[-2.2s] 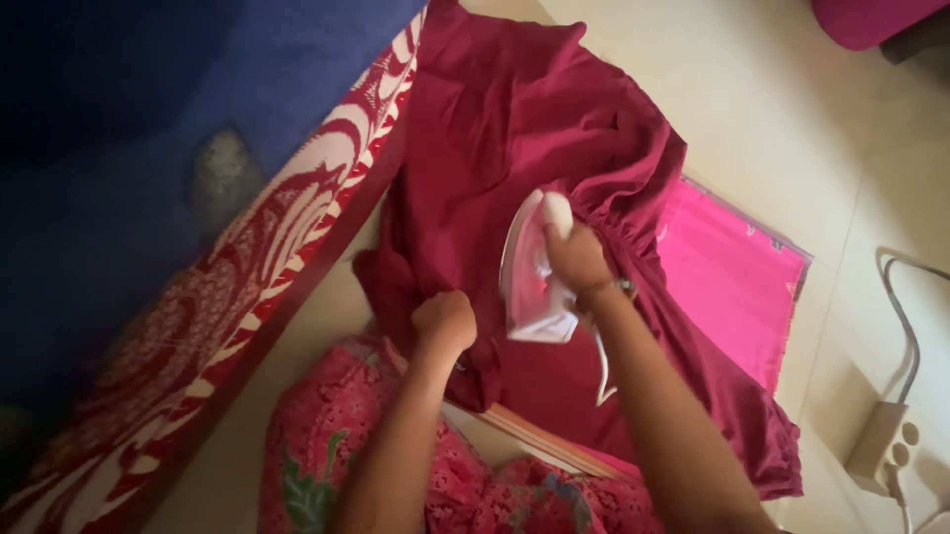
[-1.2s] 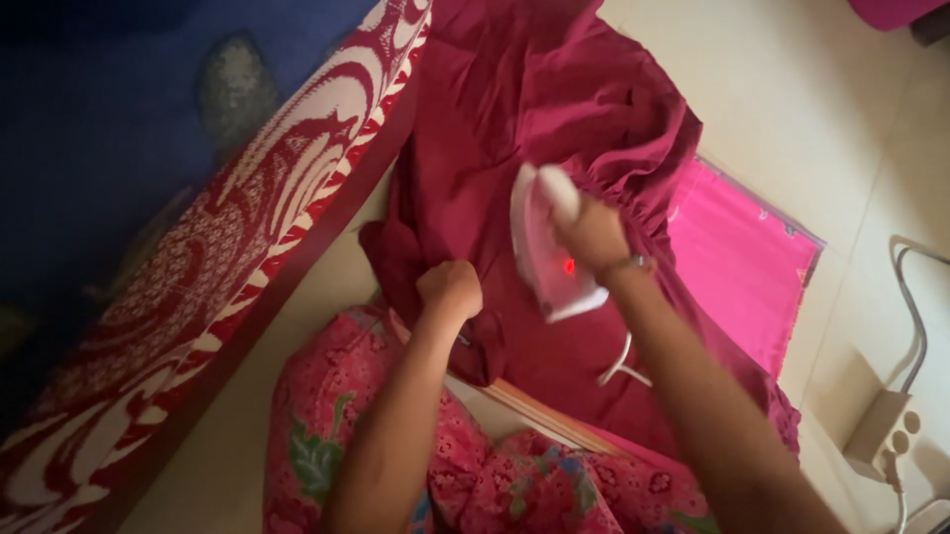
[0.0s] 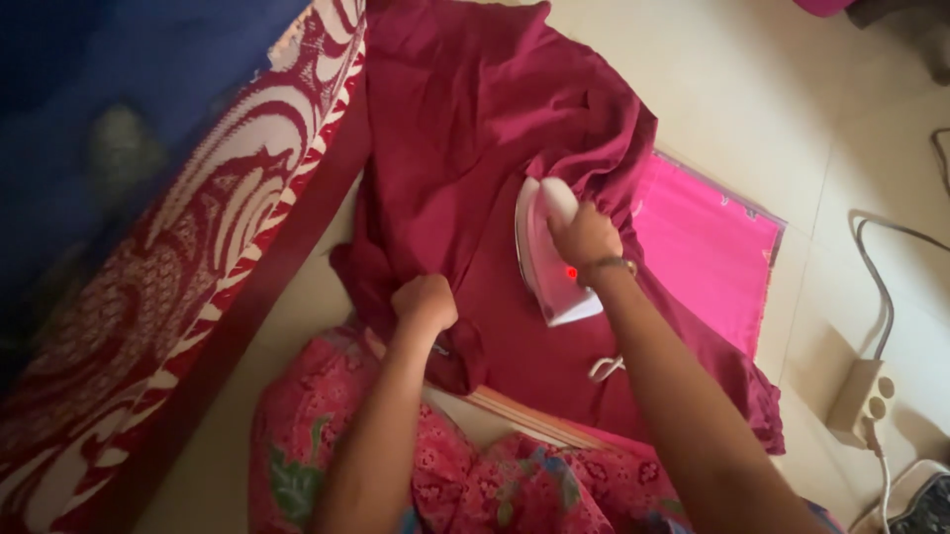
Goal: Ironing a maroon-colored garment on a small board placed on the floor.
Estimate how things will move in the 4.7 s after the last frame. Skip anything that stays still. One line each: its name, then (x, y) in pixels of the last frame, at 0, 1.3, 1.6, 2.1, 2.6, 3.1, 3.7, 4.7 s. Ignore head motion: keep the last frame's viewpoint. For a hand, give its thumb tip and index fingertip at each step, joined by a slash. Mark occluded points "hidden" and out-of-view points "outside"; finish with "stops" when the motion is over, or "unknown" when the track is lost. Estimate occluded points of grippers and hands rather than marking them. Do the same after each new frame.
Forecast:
pink and white iron: (555, 252) (568, 258) (541, 355) (564, 290) (532, 392) (817, 363) (822, 408) (822, 408)
maroon garment: (505, 215) (502, 218) (508, 224) (504, 221) (533, 236) (533, 236) (533, 236) (523, 266)
left hand: (438, 307)/(439, 301) (441, 307)/(442, 301) (440, 310)/(439, 300) (438, 304)/(436, 297) (497, 286)/(499, 263) (511, 387)/(548, 367) (469, 354)/(496, 330) (473, 379)/(477, 372)
right hand: (549, 215)/(582, 220) (564, 224)/(596, 228) (545, 340)/(573, 339) (561, 264)/(590, 269) (532, 388)/(555, 373) (813, 393)/(820, 395) (758, 413)/(770, 432) (659, 453)/(670, 439)

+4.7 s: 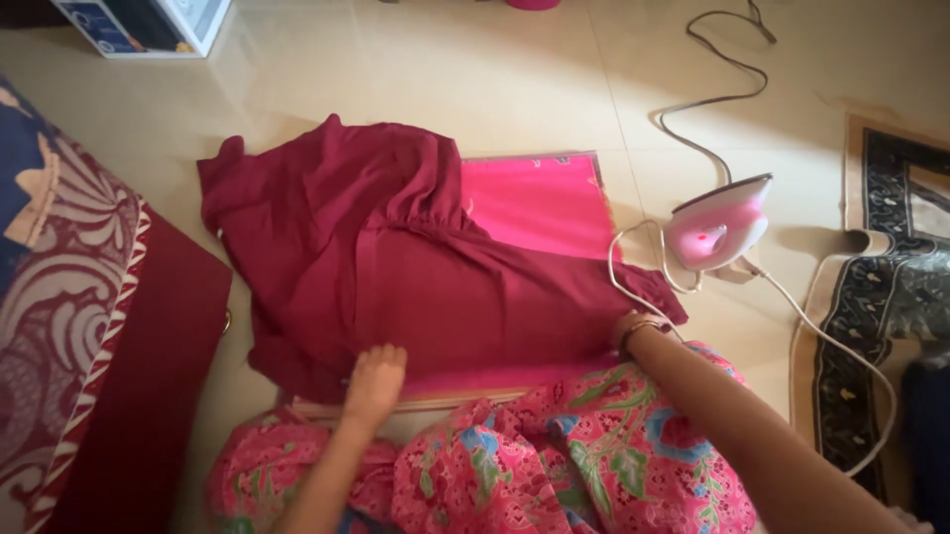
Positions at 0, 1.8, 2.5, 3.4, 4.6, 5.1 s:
pink and white iron: (718, 225) (718, 225) (718, 225) (718, 225) (718, 225) (730, 179)
maroon garment: (401, 267) (377, 153) (431, 280) (402, 269) (405, 288) (405, 288)
right hand: (619, 339)/(625, 322) outside (589, 171)/(604, 172) (587, 212)/(581, 192) (702, 244)/(704, 246) (738, 197)/(750, 181)

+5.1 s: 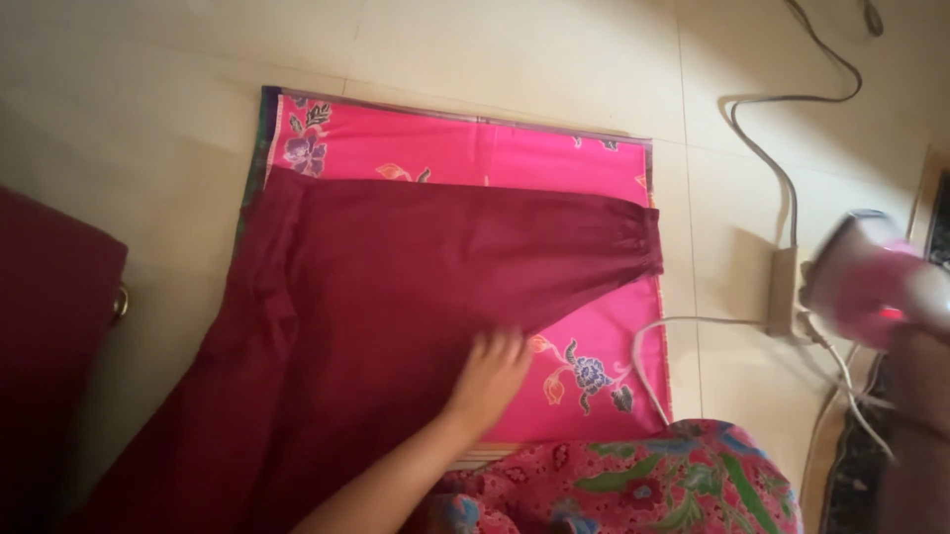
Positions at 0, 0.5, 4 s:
pink and white iron: (876, 282) hidden (499, 250)
left hand: (507, 369)/(523, 336) (568, 331)/(579, 295) unknown

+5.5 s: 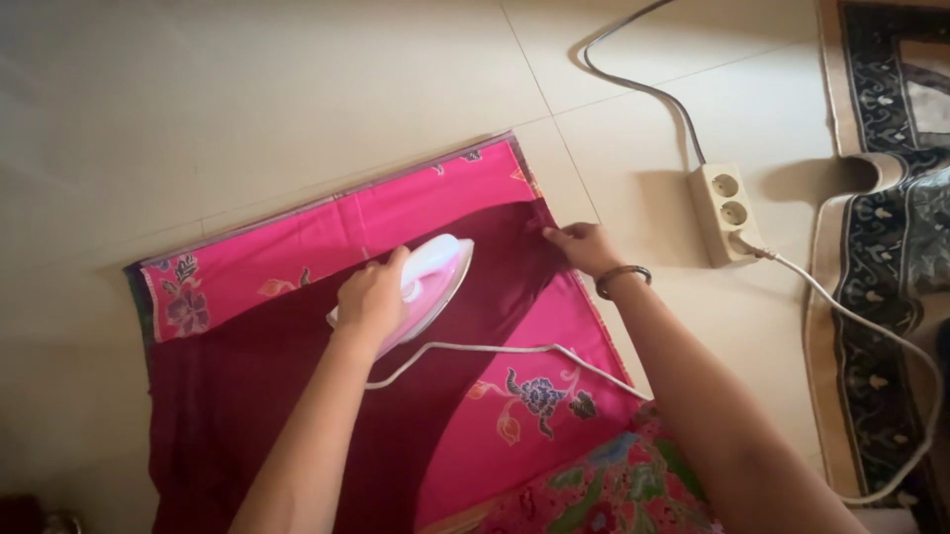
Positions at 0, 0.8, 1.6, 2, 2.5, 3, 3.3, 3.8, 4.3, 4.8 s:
pink and white iron: (413, 292) (462, 246) (457, 250) (388, 297) (439, 300) (468, 285) (427, 348) (475, 292) (412, 360) (472, 297)
maroon garment: (304, 386) (281, 392) (279, 396) (285, 387) (287, 387) (286, 398) (276, 395) (274, 399) (272, 390) (273, 407)
left hand: (398, 286)/(405, 258) (465, 218)/(468, 203) (454, 227)/(455, 205) (382, 291)/(373, 264) (434, 287)/(429, 263) (472, 260)/(468, 247) (420, 344)/(422, 315) (476, 272)/(474, 261) (398, 360)/(406, 328) (470, 283)/(472, 263)
right hand: (547, 231)/(557, 242) (546, 204)/(553, 205) (532, 242)/(542, 239) (537, 242)/(544, 241) (544, 242)/(545, 238) (551, 253)/(558, 256) (548, 250)/(556, 253) (548, 253)/(554, 257) (551, 252)/(557, 258) (554, 262)/(557, 270)

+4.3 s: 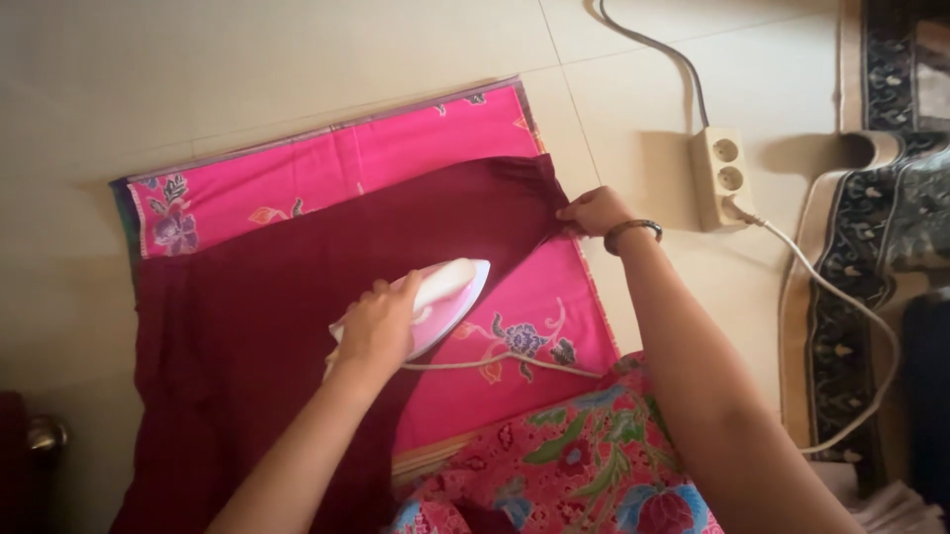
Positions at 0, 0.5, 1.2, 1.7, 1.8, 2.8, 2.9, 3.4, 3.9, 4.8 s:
pink and white iron: (420, 307) (482, 251) (440, 309) (495, 297) (500, 306) (308, 274) (276, 280) (323, 269) (391, 390) (350, 400)
maroon garment: (282, 326) (283, 342) (293, 342) (295, 400) (295, 400) (338, 383) (331, 383) (331, 388) (325, 374) (332, 364)
left hand: (406, 306)/(415, 276) (481, 237)/(484, 217) (424, 312)/(434, 277) (519, 293)/(490, 260) (497, 304)/(505, 273) (174, 269)/(164, 263) (172, 272)/(166, 265) (187, 373)/(187, 352) (173, 349)/(174, 337) (155, 330)/(169, 305)
right hand: (562, 214)/(567, 221) (564, 225)/(566, 234) (575, 215)/(567, 222) (529, 254)/(530, 247) (514, 289)/(505, 269) (288, 283)/(305, 234) (256, 289)/(271, 239) (292, 271)/(320, 227) (392, 394)/(394, 349) (356, 407)/(360, 372)

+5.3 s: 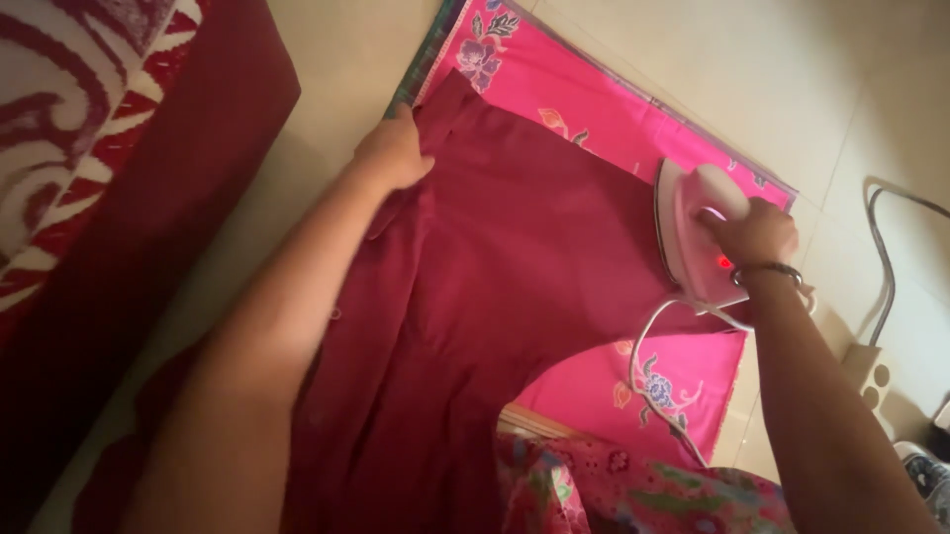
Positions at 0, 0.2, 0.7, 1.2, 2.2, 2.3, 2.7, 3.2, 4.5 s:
pink and white iron: (704, 233) (674, 253) (638, 284) (599, 316) (592, 308) (595, 293) (598, 302) (676, 285) (658, 320)
left hand: (436, 157)/(407, 108) (474, 195)/(471, 181) (505, 401)/(499, 397) (511, 419)/(496, 411) (514, 428)/(511, 424) (513, 429)/(509, 424) (510, 428)/(505, 425) (509, 426)/(502, 425) (498, 432)/(489, 416)
right hand: (689, 217)/(734, 217) (664, 240)/(699, 228) (644, 240)/(650, 263) (574, 316)/(591, 328) (563, 309)/(584, 325) (565, 288)/(593, 302) (569, 289)/(590, 311) (668, 253)/(681, 279) (649, 335)/(665, 312)

